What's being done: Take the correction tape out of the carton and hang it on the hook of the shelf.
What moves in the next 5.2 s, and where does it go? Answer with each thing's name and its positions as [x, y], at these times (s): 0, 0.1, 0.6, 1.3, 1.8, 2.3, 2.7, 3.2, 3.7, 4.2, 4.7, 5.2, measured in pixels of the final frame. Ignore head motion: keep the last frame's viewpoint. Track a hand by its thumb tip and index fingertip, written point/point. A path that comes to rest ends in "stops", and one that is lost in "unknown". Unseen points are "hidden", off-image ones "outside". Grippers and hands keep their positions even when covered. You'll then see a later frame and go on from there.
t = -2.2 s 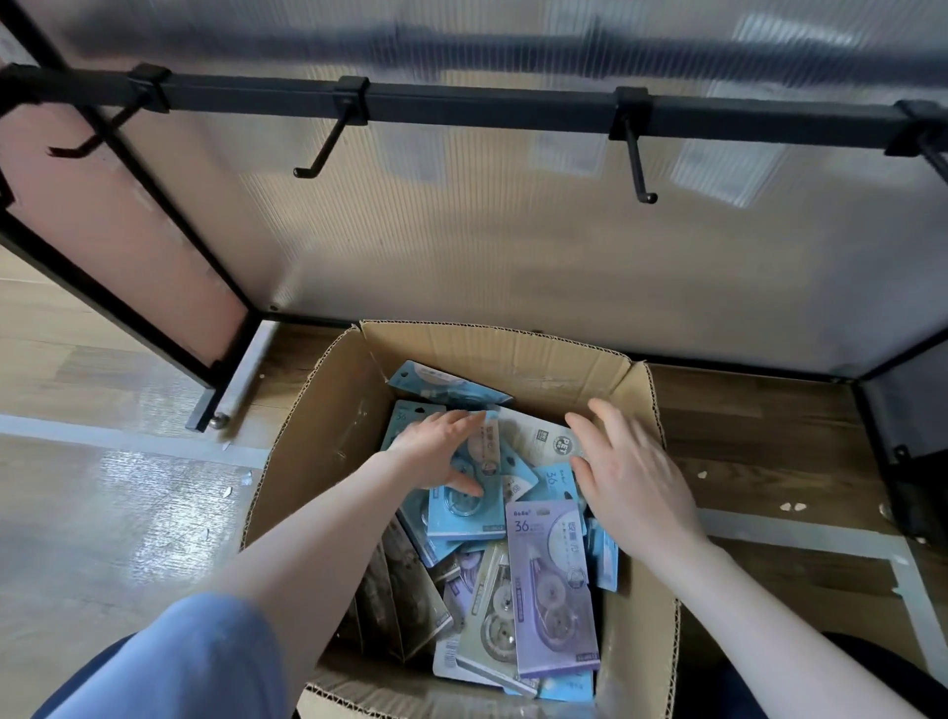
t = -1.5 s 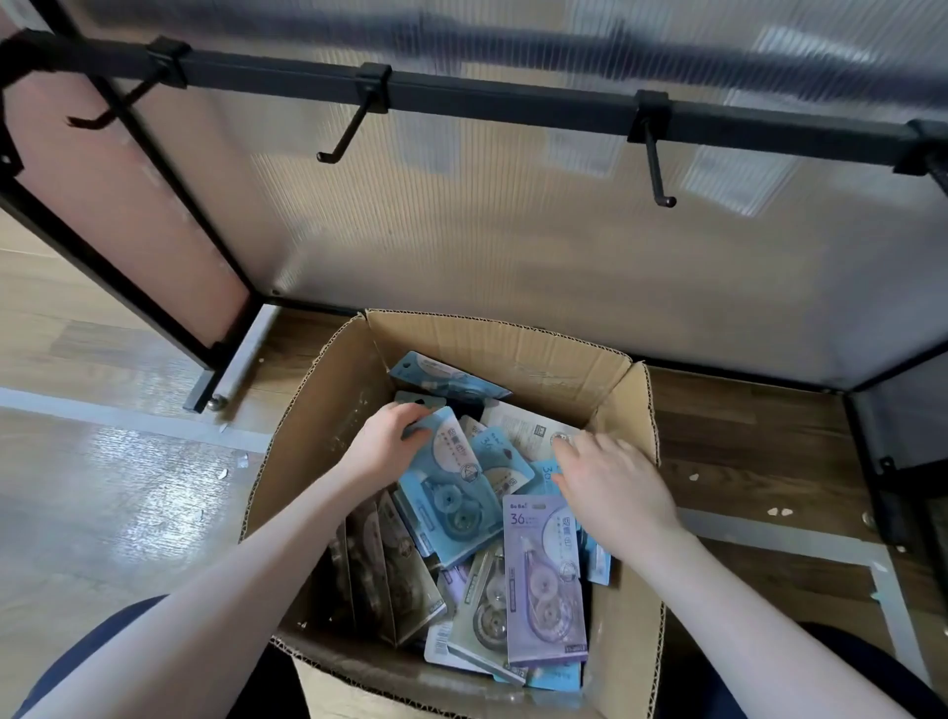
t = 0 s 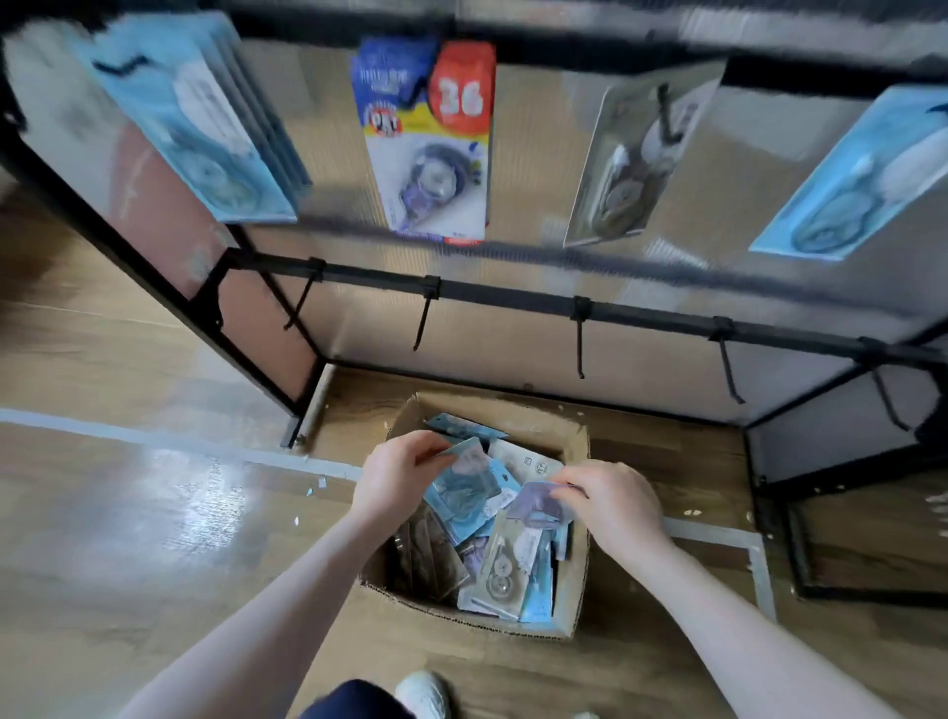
blue correction tape pack: [464, 477] [462, 470] [494, 334] [761, 25] outside outside outside outside outside outside [926, 197] [895, 194]
purple correction tape pack: [538, 506] [551, 493] [781, 389] outside outside outside outside outside outside outside outside outside
left hand: [452, 454]/[450, 454] [451, 442]/[449, 442] [477, 250]/[461, 278] outside unknown
right hand: [554, 474]/[553, 486] [576, 459]/[573, 474] [862, 308]/[819, 346] unknown

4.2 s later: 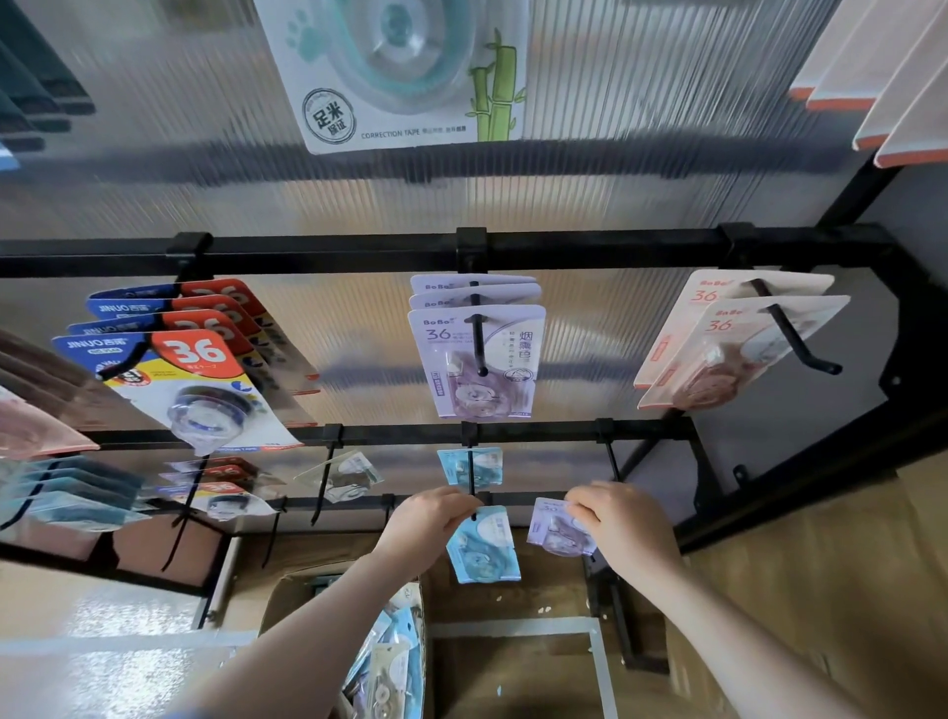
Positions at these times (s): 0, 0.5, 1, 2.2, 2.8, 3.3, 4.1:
blue correction tape pack: [483, 546] [483, 486] [471, 480] stops
purple correction tape pack: [561, 528] [569, 531] [554, 522] [465, 461] [481, 424] [486, 419] [481, 391]
left hand: [474, 513]/[484, 492] [468, 466]/[480, 452] [456, 469]/[457, 444] [369, 471]/[365, 425] [364, 487]/[364, 439] [362, 483]/[359, 436] [355, 490]/[351, 447]
right hand: [570, 515]/[580, 525] [573, 517]/[583, 520] [563, 527]/[573, 523] [472, 414]/[473, 415] [491, 388]/[470, 368] [508, 363]/[485, 337] [520, 341]/[509, 311]

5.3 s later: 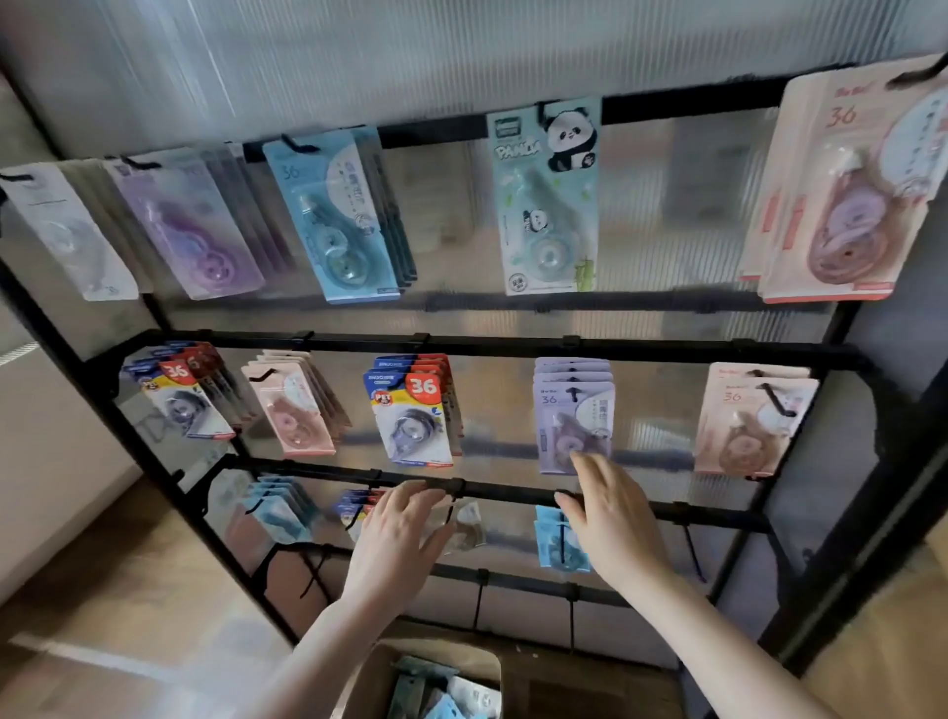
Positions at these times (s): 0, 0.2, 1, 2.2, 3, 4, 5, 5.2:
blue correction tape pack: hidden hidden outside outside outside outside outside [468, 715]
left hand: [452, 523]/[444, 495] [391, 527]/[394, 498] [319, 582]/[321, 557] [445, 712]/[450, 681] [448, 718]/[444, 692] [419, 702]/[410, 696] [410, 687]/[404, 687] [409, 681]/[403, 683]
right hand: [559, 504]/[574, 466] [502, 518]/[516, 482] [403, 571]/[423, 537] [478, 687]/[481, 665] [490, 690]/[480, 683] [489, 713]/outside [488, 698]/[478, 694] [475, 686]/[482, 697]

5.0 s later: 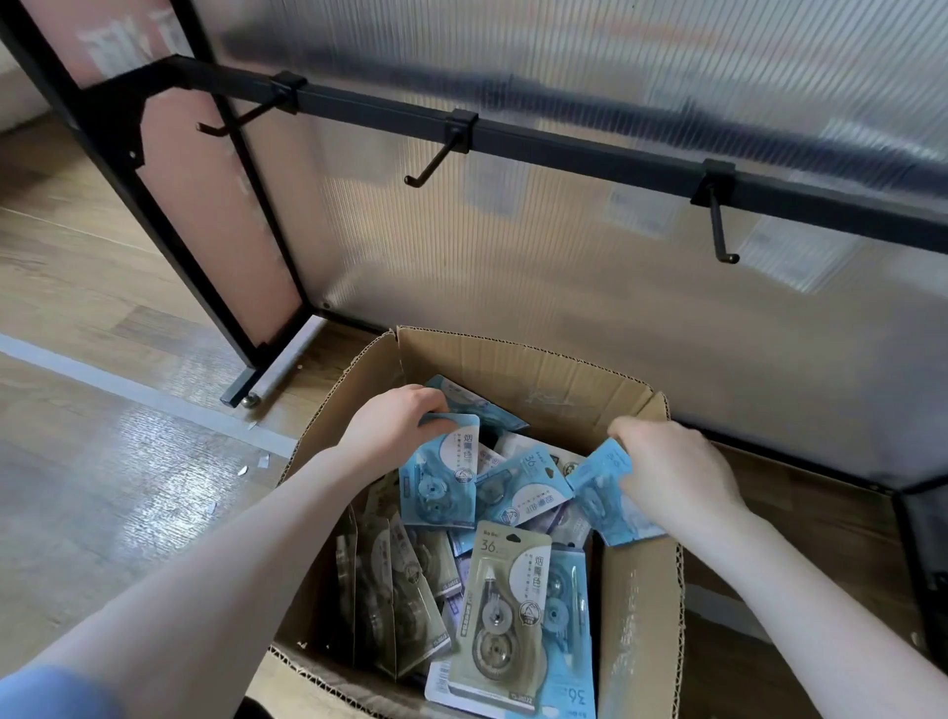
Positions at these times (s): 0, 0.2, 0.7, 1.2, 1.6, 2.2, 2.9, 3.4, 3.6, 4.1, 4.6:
blue correction tape pack: [440, 471] [442, 456] [518, 324] hidden hidden hidden hidden hidden hidden hidden hidden
blue correction tape pack: [615, 494] [616, 475] [699, 408] hidden hidden hidden hidden hidden hidden hidden hidden
left hand: [455, 416]/[440, 415] [456, 402]/[443, 405] [500, 318]/[484, 326] unknown
right hand: [646, 457]/[620, 446] [619, 430]/[658, 448] [734, 437]/[800, 414] unknown

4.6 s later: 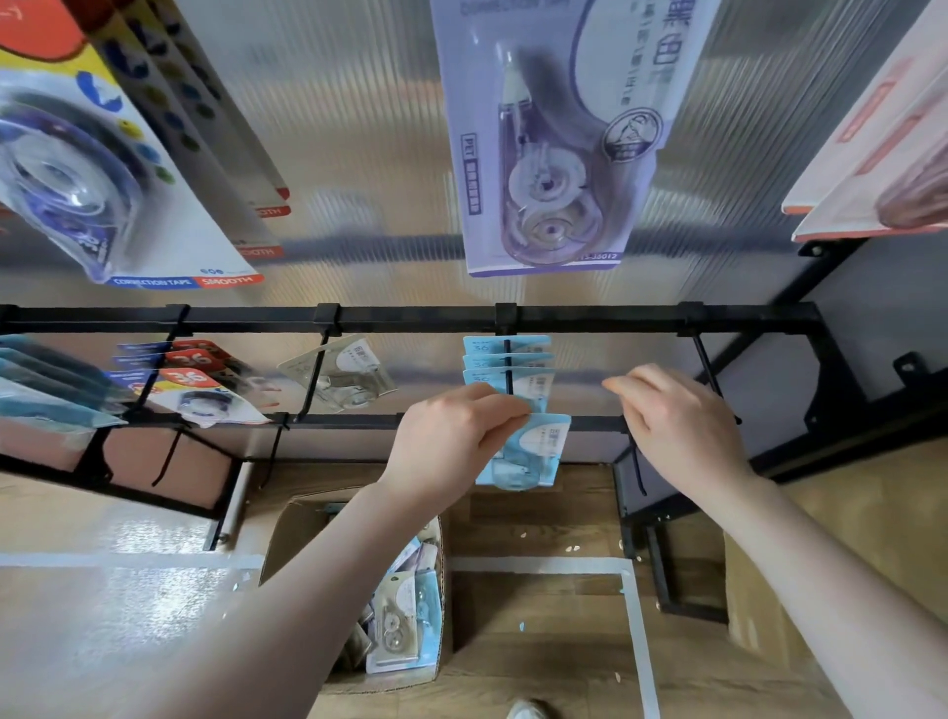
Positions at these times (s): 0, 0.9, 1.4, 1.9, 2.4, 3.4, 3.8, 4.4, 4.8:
blue correction tape pack: [523, 451] [516, 410] [514, 409] stops
left hand: [522, 409]/[522, 409] [497, 403]/[512, 375] [476, 396]/[483, 379] [409, 472]/[405, 435] [259, 583]/[261, 544] [326, 587]/[320, 549] [337, 577]/[328, 541] [336, 579]/[331, 554] [340, 581]/[333, 565]
right hand: [631, 407]/[616, 384] [624, 427]/[609, 407] [616, 438]/[606, 414] [580, 472]/[573, 439] [437, 555]/[434, 522] [389, 548]/[385, 528] [389, 533]/[382, 524] [404, 552]/[401, 545] [405, 564]/[403, 562]

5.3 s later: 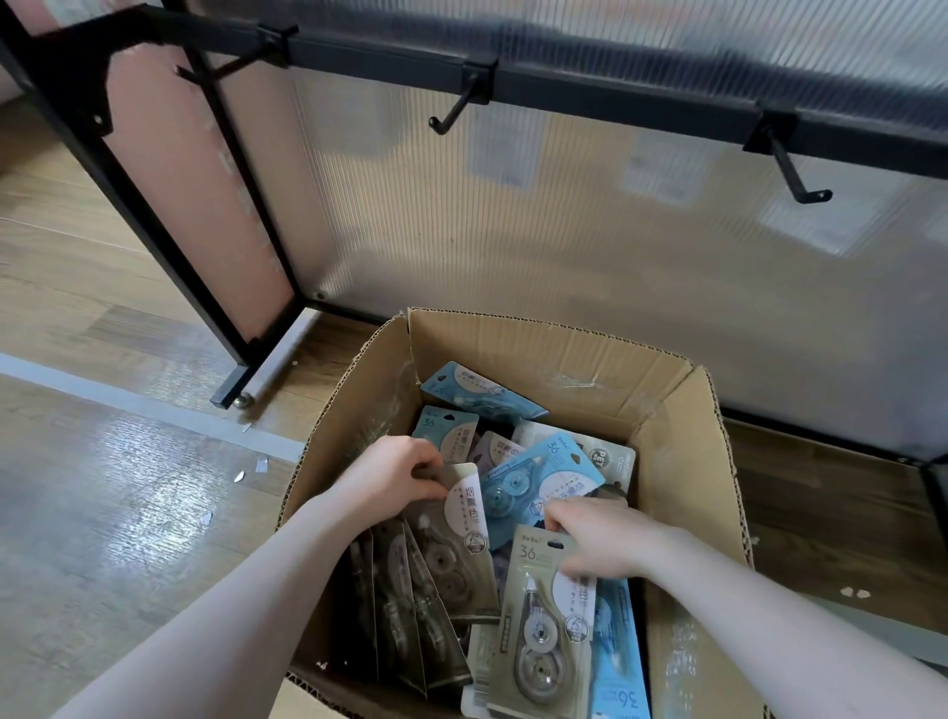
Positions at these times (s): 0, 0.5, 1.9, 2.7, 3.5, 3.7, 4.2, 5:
gray-brown correction tape pack: [544, 623] [554, 591] hidden hidden hidden hidden hidden hidden
left hand: [447, 486]/[439, 471] [462, 469]/[466, 466] unknown
right hand: [560, 560]/[556, 535] [575, 520]/[599, 522] unknown

